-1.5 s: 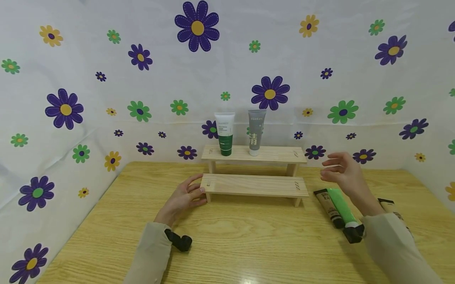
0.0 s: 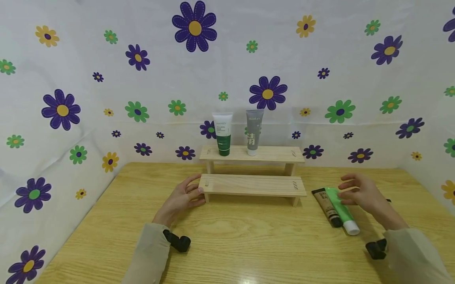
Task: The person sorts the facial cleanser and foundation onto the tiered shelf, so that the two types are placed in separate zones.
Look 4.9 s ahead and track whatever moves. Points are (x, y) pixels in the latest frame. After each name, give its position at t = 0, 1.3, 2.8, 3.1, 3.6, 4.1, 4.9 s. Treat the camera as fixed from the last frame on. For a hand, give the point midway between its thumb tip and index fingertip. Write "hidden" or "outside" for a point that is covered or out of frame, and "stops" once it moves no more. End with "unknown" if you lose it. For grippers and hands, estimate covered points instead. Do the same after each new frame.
light green cleanser tube: (342, 210) (340, 209) (327, 170) (323, 164) (315, 155) (308, 148) (299, 141)
right hand: (337, 185) (336, 196) (328, 163) (324, 158) (316, 149) (309, 142) (301, 136)

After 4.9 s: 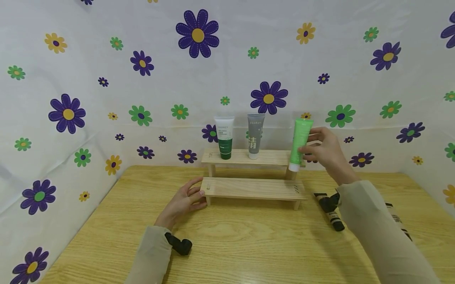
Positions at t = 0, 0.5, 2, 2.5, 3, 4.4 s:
light green cleanser tube: (299, 144) (292, 141) (280, 136) stops
right hand: (302, 140) (296, 138) (289, 138) (301, 143) (311, 152) (325, 176)

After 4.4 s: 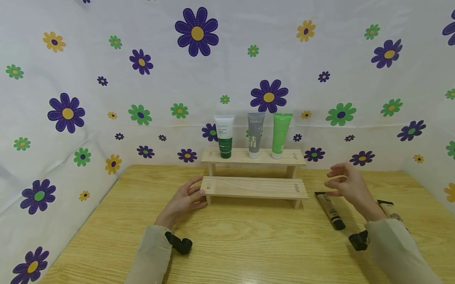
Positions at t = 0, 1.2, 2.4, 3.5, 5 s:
beige foundation tube with black cap: (329, 210) (329, 210) (325, 198) (318, 179) (289, 171)
right hand: (325, 175) (329, 191) (324, 187) (317, 169) (290, 164)

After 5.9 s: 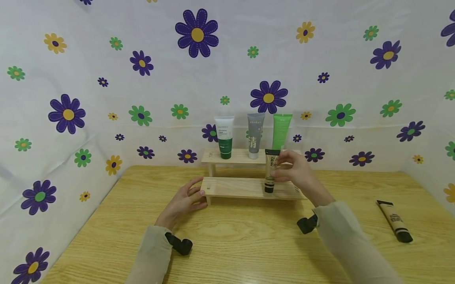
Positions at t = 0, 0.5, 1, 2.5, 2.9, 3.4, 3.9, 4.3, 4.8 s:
beige foundation tube with black cap: (271, 170) (260, 170) (249, 172) (230, 174) stops
right hand: (273, 166) (263, 166) (253, 168) (234, 170) (238, 172) (253, 171) (269, 170) (286, 172) (304, 173)

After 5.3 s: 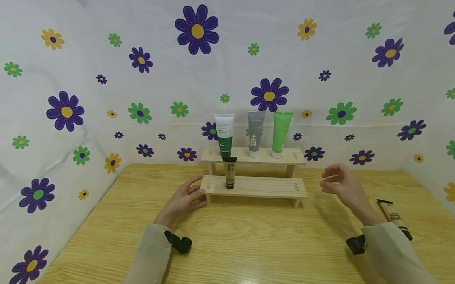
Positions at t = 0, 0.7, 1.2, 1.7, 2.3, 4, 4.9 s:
beige foundation tube with black cap: (395, 219) (395, 219) (395, 219) (395, 219) (395, 219) (375, 207) (356, 192)
right hand: (320, 175) (341, 180) (358, 183) (374, 188) (390, 194) (374, 195) (356, 183)

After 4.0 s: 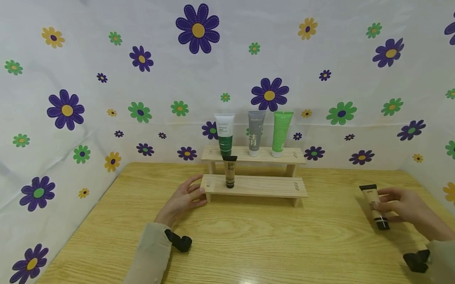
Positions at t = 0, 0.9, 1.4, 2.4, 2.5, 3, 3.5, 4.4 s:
beige foundation tube with black cap: (375, 207) (355, 192) (347, 184) (328, 171) (326, 171) (314, 169) (304, 169) (292, 170)
right hand: (373, 195) (355, 183) (346, 176) (328, 164) (325, 164) (314, 163) (305, 164) (294, 167)

